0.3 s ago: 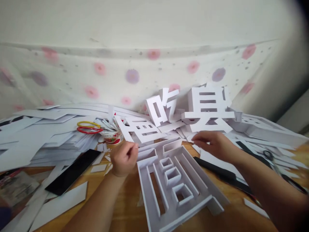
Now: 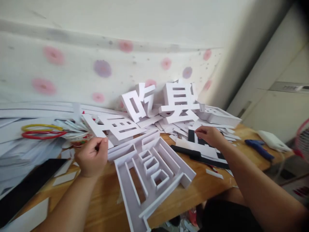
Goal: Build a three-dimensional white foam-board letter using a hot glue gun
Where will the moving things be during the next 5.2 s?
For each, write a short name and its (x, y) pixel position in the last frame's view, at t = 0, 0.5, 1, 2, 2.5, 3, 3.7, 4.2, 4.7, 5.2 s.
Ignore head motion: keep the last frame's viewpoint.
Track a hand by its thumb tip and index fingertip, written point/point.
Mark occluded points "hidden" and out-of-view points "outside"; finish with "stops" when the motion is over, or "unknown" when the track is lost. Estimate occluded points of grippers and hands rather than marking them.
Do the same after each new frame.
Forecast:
long white foam-board strip: (196, 148) (189, 146) (201, 137) (191, 199) (196, 198) (195, 197) (193, 193) (202, 210) (185, 209) (189, 216)
left hand: (107, 140)/(108, 143) (128, 147)/(128, 151) (144, 158)/(147, 156) (140, 157)/(142, 154) stops
right hand: (196, 135)/(195, 137) (196, 148)/(192, 141) (209, 139)/(208, 140) (208, 191)/(211, 195) (222, 186)/(216, 188) (223, 185)/(218, 187) (219, 184)/(215, 184) (216, 193)/(214, 193) (207, 187)/(207, 187) (207, 191)/(203, 189)

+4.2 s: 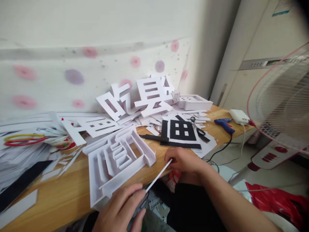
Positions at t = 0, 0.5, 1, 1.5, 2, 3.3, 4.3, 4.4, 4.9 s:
long white foam-board strip: (155, 180) (145, 182) (148, 187) (142, 183) (144, 183) (139, 178) (141, 175) stops
black utility knife: (165, 140) (165, 140) (165, 140) (165, 140) (165, 140) (165, 140) (165, 140) (160, 138) (163, 132)
left hand: (140, 203)/(146, 188) (127, 202)/(135, 202) (125, 214)/(142, 188) (125, 207)/(136, 187) (126, 211)/(136, 191) (121, 198)/(143, 174) unknown
right hand: (170, 166)/(168, 166) (163, 163)/(162, 162) (163, 166)/(160, 165) (159, 161)/(157, 162) (158, 161)/(158, 162) (157, 161)/(156, 163) (163, 138)/(162, 138) (160, 137)/(159, 134) (166, 138)/(162, 129)

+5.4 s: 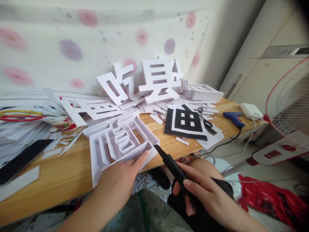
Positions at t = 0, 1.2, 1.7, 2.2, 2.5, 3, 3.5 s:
long white foam-board strip: (144, 161) (144, 161) (144, 159) (153, 160) (160, 159) stops
black utility knife: (177, 171) (171, 170) (166, 169) (181, 172) (190, 174) (185, 170) (185, 175)
left hand: (129, 172)/(146, 152) (129, 171)/(147, 151) (129, 172)/(147, 153) (135, 173)/(155, 153) (143, 171)/(164, 151) stops

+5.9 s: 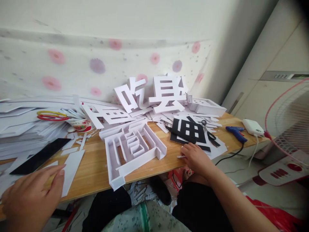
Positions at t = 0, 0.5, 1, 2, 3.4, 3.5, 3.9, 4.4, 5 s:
black utility knife: (183, 137) (183, 137) (183, 137) (183, 137) (177, 183) (175, 185) (171, 188) (174, 186) (174, 182)
small white foam-board piece: hidden (157, 193) (158, 196) (159, 204) (158, 186) (159, 188) (160, 192) (167, 204) (168, 206)
right hand: (184, 156)/(181, 155) (158, 200)/(158, 199) (172, 180)/(166, 170) (167, 192)/(158, 194) (176, 185)/(171, 184) (176, 185)/(170, 184) (174, 187)/(167, 186) (176, 185)/(170, 182) (178, 181)/(171, 176)

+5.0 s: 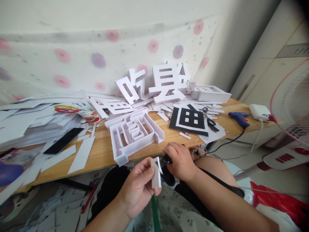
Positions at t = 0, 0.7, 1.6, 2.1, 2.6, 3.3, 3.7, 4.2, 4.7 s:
black utility knife: (167, 159) (166, 158) (162, 168) (163, 164) (162, 168) (160, 163) (159, 157) (154, 158) (150, 158)
small white foam-board piece: (156, 173) (149, 166) (150, 169) (156, 177) (155, 180) (150, 174) (149, 172) (143, 171) (142, 172)
left hand: (158, 169)/(154, 174) (149, 161)/(148, 167) (150, 165)/(149, 169) (154, 171)/(152, 177) (153, 174)/(153, 179) (148, 169)/(149, 175) (149, 167)/(145, 176) (141, 169)/(138, 177) (139, 172)/(137, 179)
right hand: (171, 159)/(164, 155) (155, 159)/(157, 162) (156, 162)/(155, 165) (157, 157)/(158, 162) (157, 159)/(159, 164) (149, 163)/(155, 167) (148, 160)/(150, 160) (144, 161)/(148, 162) (143, 159)/(148, 162)

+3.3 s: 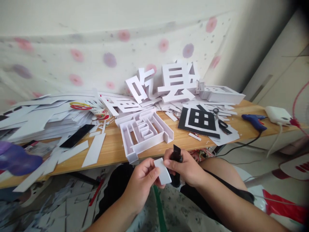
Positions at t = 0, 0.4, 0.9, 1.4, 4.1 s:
black utility knife: (176, 161) (175, 155) (170, 156) (166, 156) (190, 126)
small white foam-board piece: (162, 171) (162, 169) (155, 169) (153, 170) (167, 164)
left hand: (161, 167)/(161, 173) (162, 165)/(157, 173) (153, 166)/(149, 174) (151, 169)/(148, 176) unknown
right hand: (163, 161)/(168, 165) (162, 158)/(163, 157) (158, 159)/(160, 159) (157, 157)/(161, 160) (172, 170)/(172, 163)

